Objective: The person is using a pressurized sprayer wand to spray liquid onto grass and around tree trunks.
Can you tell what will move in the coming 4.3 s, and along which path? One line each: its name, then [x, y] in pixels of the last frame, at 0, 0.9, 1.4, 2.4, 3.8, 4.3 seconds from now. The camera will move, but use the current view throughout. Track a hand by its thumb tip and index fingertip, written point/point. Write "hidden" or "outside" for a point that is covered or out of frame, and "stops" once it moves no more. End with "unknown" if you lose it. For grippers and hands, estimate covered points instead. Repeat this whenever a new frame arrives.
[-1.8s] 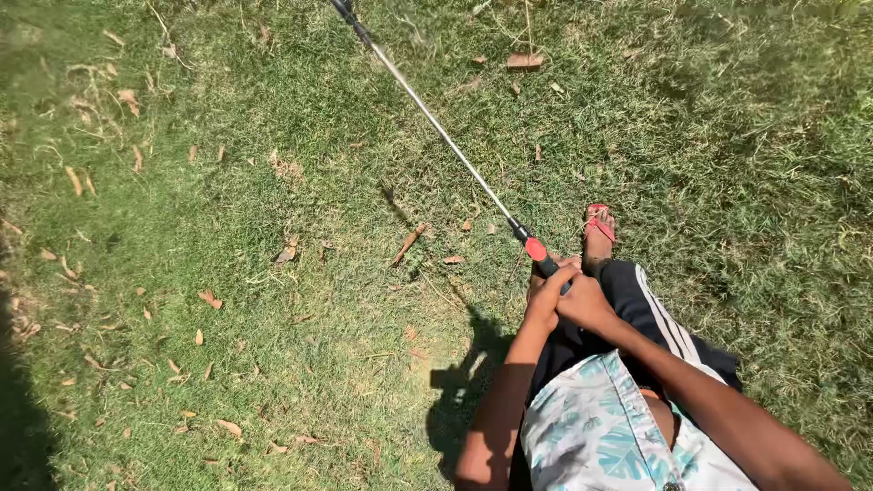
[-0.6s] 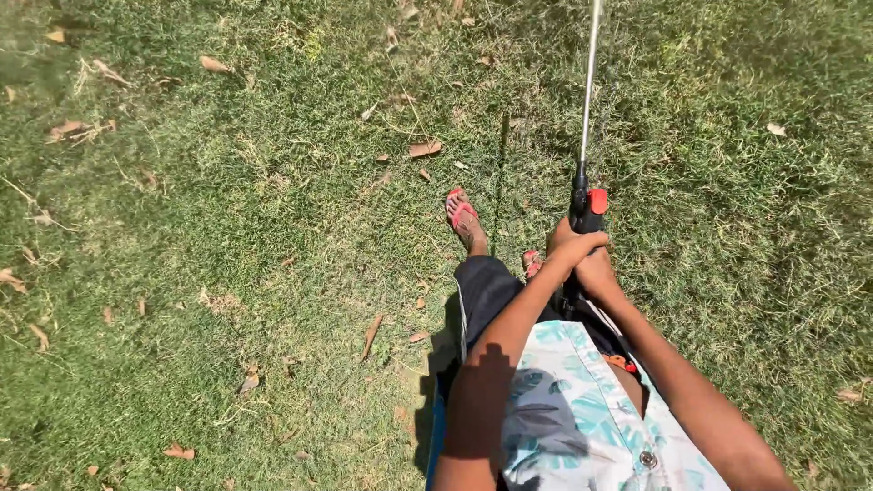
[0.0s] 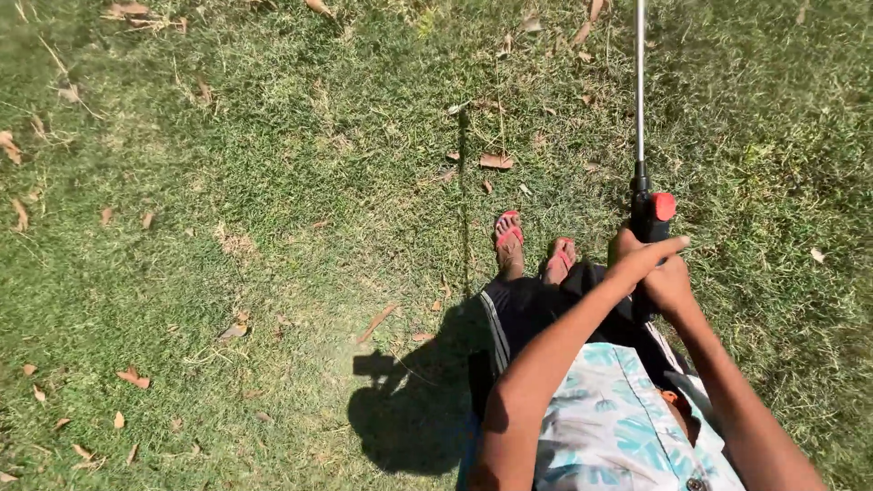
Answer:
metal sprayer wand with black and red handle: [640, 95] [529, 63] [587, 8] outside outside outside
left hand: [684, 239]/[657, 244] [626, 195]/[607, 199] [663, 166]/[630, 141] [689, 23]/[670, 28] outside outside
right hand: [634, 257]/[639, 255] [596, 225]/[597, 229] [616, 196]/[614, 203] [624, 72]/[621, 83] outside outside

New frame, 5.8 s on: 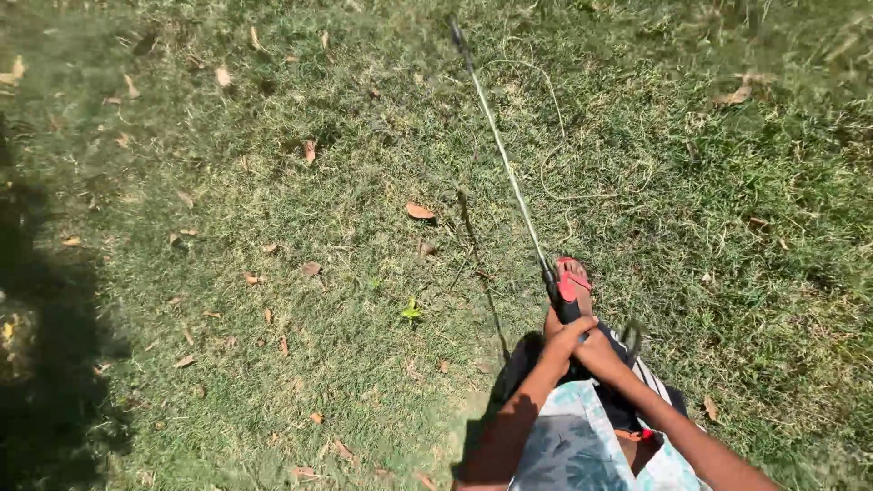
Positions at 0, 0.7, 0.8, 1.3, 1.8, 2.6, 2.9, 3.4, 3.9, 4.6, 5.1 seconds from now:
metal sprayer wand with black and red handle: [510, 172] [592, 77] [616, 54] outside outside outside outside outside outside outside outside
left hand: [589, 324]/[571, 304] [603, 234]/[584, 223] [615, 216]/[597, 198] [622, 167]/[602, 151] [624, 122]/[608, 110] outside outside outside outside outside outside
right hand: [566, 337]/[571, 331] [572, 260]/[584, 257] [572, 240]/[596, 235] [593, 186]/[599, 182] [589, 150]/[590, 151] [606, 29]/[609, 31] [606, 48]/[614, 47] outside outside outside outside

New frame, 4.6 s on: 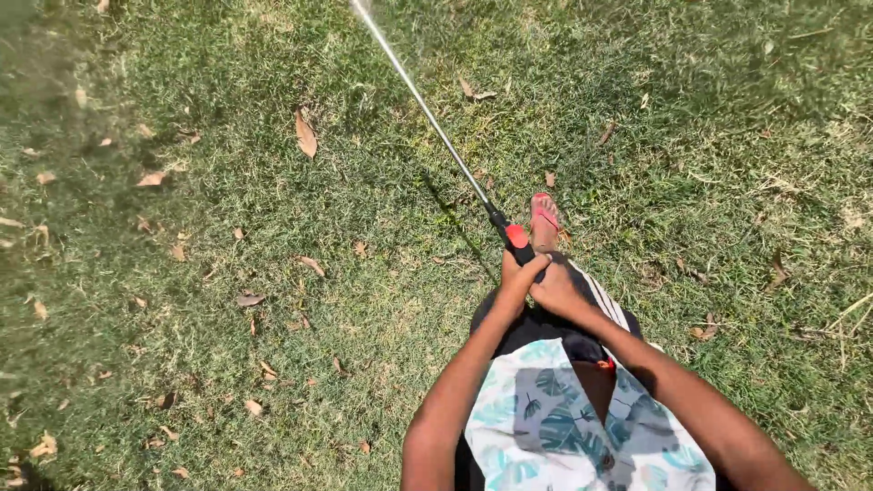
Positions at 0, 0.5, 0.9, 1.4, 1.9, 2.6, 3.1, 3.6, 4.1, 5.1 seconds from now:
metal sprayer wand with black and red handle: [438, 128] [415, 83] outside outside outside outside outside outside outside outside
left hand: [549, 261]/[532, 250] [523, 198]/[507, 195] [502, 96]/[495, 95] [492, 66]/[478, 67] outside outside outside outside outside outside
right hand: [526, 279]/[530, 269] [505, 232]/[508, 217] [480, 147]/[495, 135] [488, 139]/[494, 132] outside outside outside outside outside outside

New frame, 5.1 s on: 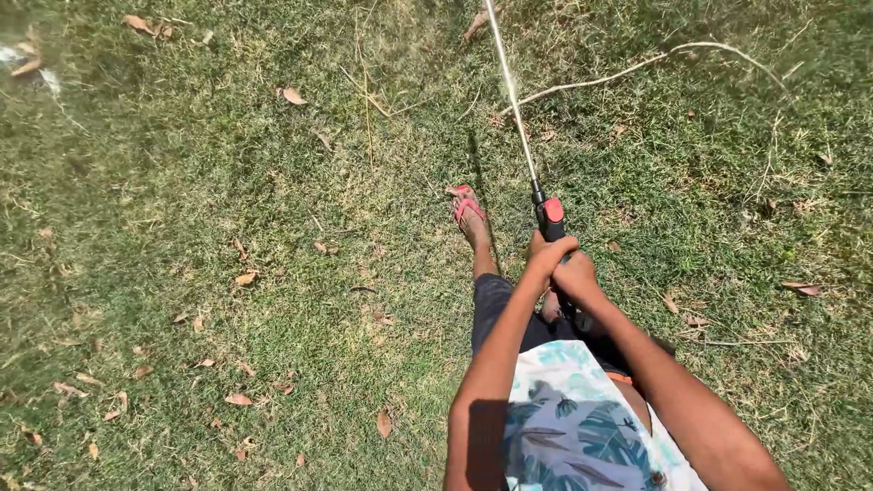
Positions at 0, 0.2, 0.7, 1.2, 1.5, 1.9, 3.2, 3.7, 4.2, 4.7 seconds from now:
metal sprayer wand with black and red handle: [516, 108] [497, 88] [387, 57] [330, 39] [305, 8] outside outside outside outside outside
left hand: [573, 241]/[559, 235] [562, 219]/[552, 216] [482, 165]/[477, 170] [439, 132]/[436, 137] [426, 89]/[427, 97] [420, 13]/[411, 17] outside outside outside outside
right hand: [544, 262]/[553, 274] [534, 237]/[545, 244] [479, 199]/[498, 199] [427, 164]/[450, 166] [410, 113]/[425, 90] [407, 54]/[432, 60] outside outside outside outside

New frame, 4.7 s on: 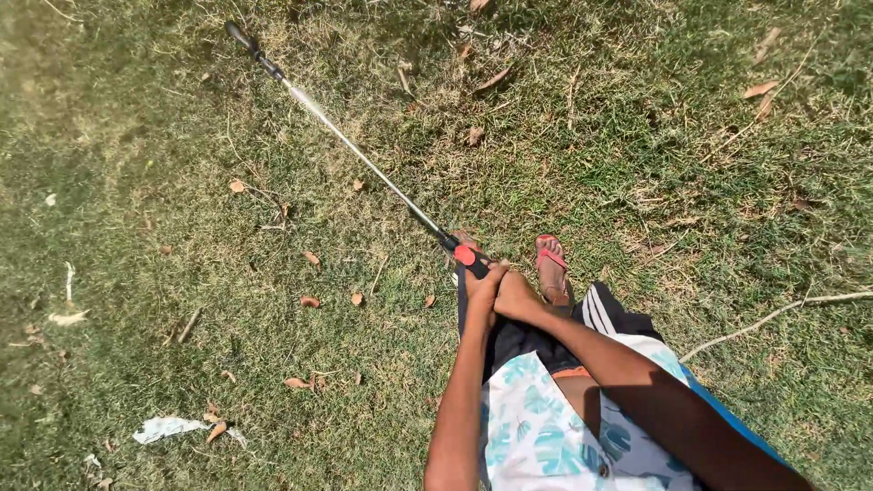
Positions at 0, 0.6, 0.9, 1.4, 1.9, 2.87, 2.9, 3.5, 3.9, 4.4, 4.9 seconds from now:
metal sprayer wand with black and red handle: [370, 166] [400, 28] outside outside outside outside outside outside outside outside outside
left hand: [505, 264]/[489, 260] [486, 160]/[458, 130] [491, 104]/[478, 97] [530, 141]/[524, 151] [540, 157]/[531, 147] [681, 171]/[664, 169] [691, 180]/[673, 177] [703, 233]/[703, 216] [760, 217]/[758, 198] [840, 56]/[837, 24] outside
right hand: [485, 296]/[489, 282] [478, 203]/[489, 204] [467, 130]/[478, 124] [498, 162]/[504, 165] [503, 169]/[504, 177] [611, 184]/[610, 190] [620, 190]/[618, 195] [656, 214]/[676, 227] [729, 184]/[721, 192] [755, 77]/[747, 88] [812, 94]/[816, 102]

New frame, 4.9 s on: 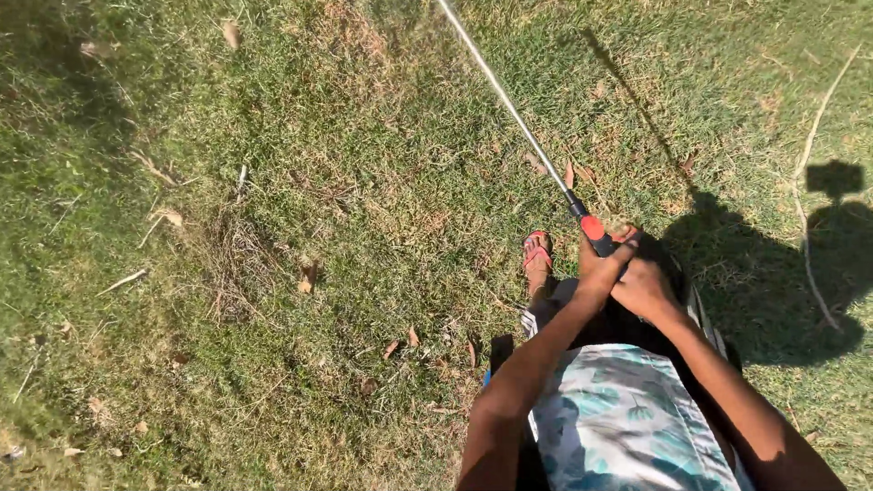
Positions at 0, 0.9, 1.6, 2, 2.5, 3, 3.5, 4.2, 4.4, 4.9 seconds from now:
metal sprayer wand with black and red handle: [518, 119] [661, 13] outside outside outside outside outside outside outside outside
left hand: [633, 242]/[610, 235] [723, 161]/[688, 155] [750, 109]/[721, 109] [814, 19]/[780, 17] outside outside outside outside outside outside
right hand: [605, 279]/[611, 269] [657, 197]/[654, 201] [697, 164]/[687, 158] [702, 116]/[704, 118] [788, 17]/[797, 16] outside outside outside outside outside

